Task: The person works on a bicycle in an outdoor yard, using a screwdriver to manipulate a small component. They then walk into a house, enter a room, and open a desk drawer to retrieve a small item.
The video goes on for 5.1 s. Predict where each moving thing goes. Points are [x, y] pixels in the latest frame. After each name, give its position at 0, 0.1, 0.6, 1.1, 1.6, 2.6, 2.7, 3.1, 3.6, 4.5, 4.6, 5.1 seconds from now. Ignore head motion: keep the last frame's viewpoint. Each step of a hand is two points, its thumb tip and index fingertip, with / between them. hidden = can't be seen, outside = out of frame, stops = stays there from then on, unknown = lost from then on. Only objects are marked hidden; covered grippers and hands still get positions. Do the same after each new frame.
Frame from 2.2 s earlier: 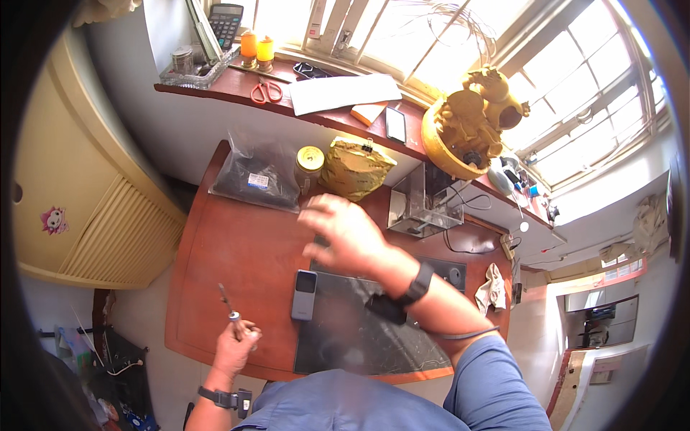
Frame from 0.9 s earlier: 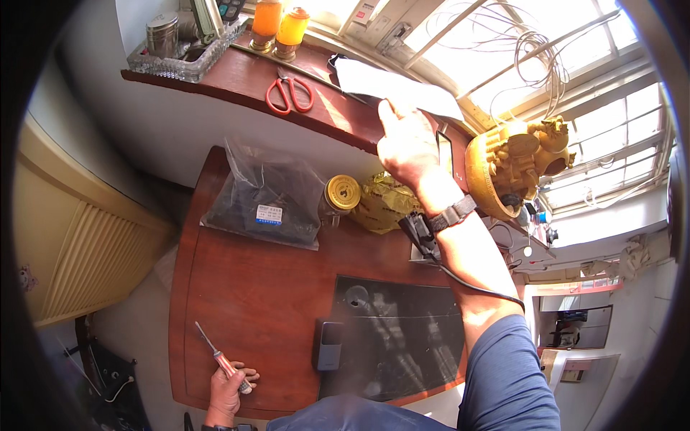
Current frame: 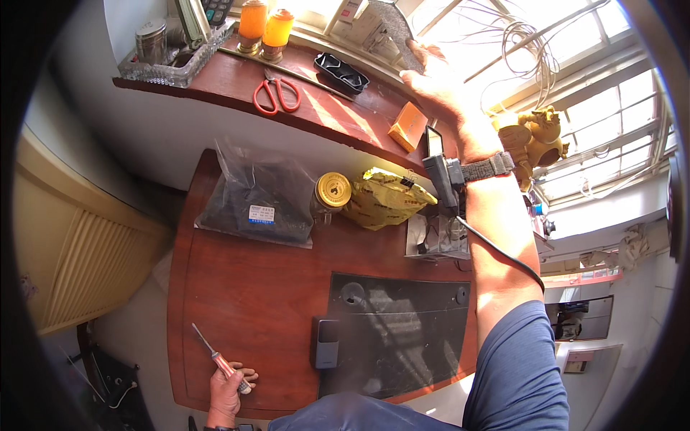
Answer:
red-handled screwdriver: [219, 360] [219, 360] [221, 360] [223, 357] [251, 379] outside outside outside outside outside outside outside
white paper booklet: [401, 34] [390, 39] [394, 71] [383, 76] [383, 76] [383, 76] [383, 76] [383, 76] [383, 76] hidden hidden hidden
left hand: [239, 371]/[237, 365] [239, 371]/[237, 365] [241, 370]/[239, 364] [242, 367]/[241, 361] [278, 397]/[276, 385] outside outside outside outside [371, 406]/[368, 398] [365, 394]/[364, 385] [361, 365]/[369, 357]
right hand: [407, 73]/[415, 44] [399, 77]/[410, 48] [358, 88]/[367, 58] [385, 146]/[389, 106] [331, 400]/[314, 370] outside outside outside outside outside outside outside

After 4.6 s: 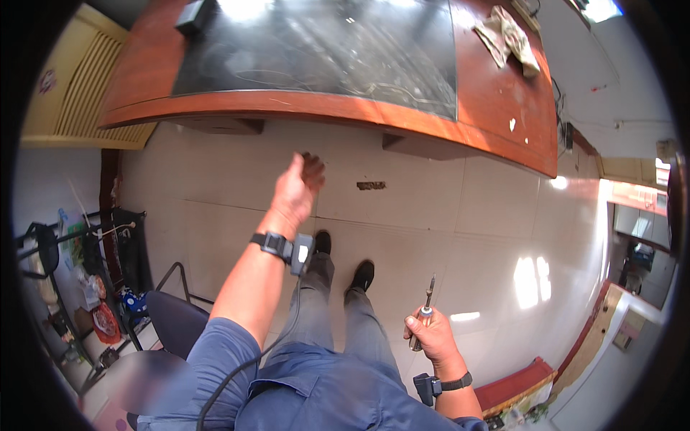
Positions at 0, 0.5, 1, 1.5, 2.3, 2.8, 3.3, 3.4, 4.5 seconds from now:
wooden desk drawer: hidden hidden [349, 123] [325, 161] [325, 173] stops
pale green notebook: hidden hidden hidden [299, 140] [299, 140] [299, 140] [302, 132] [303, 132] [299, 121]
left hand: [295, 153]/[312, 155] [299, 107]/[315, 101] [288, 127]/[311, 118] [291, 171]/[312, 165] [293, 184]/[313, 176] [306, 201]/[308, 197] [330, 168]/[312, 170] [341, 171]/[322, 171] [312, 162]/[321, 120]
right hand: [406, 318]/[411, 320] [405, 319]/[406, 322] [405, 318]/[406, 320] [403, 317]/[405, 318] [401, 318]/[403, 319] [401, 321]/[402, 321] [404, 323]/[404, 322] [404, 322]/[404, 322] [406, 313]/[400, 310]

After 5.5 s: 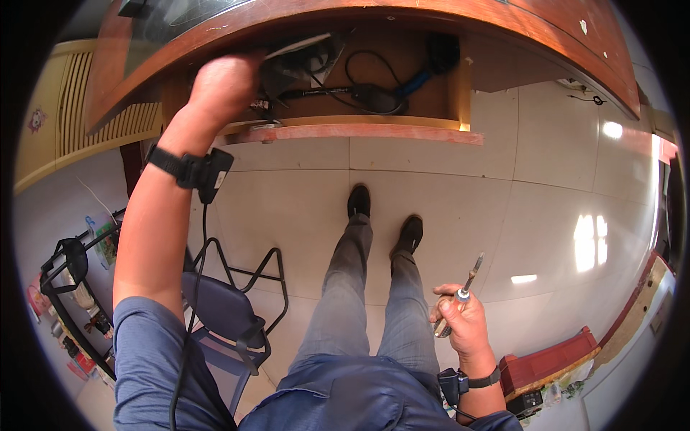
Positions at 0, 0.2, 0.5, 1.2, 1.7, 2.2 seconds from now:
pale green notebook: [282, 50] [257, 56] [223, 73] [253, 115] [289, 81] [291, 59]
left hand: [252, 74]/[258, 59] [218, 81]/[224, 70] [179, 112]/[187, 93] [201, 158]/[212, 135] [263, 123]/[274, 103] [268, 112]/[280, 97]

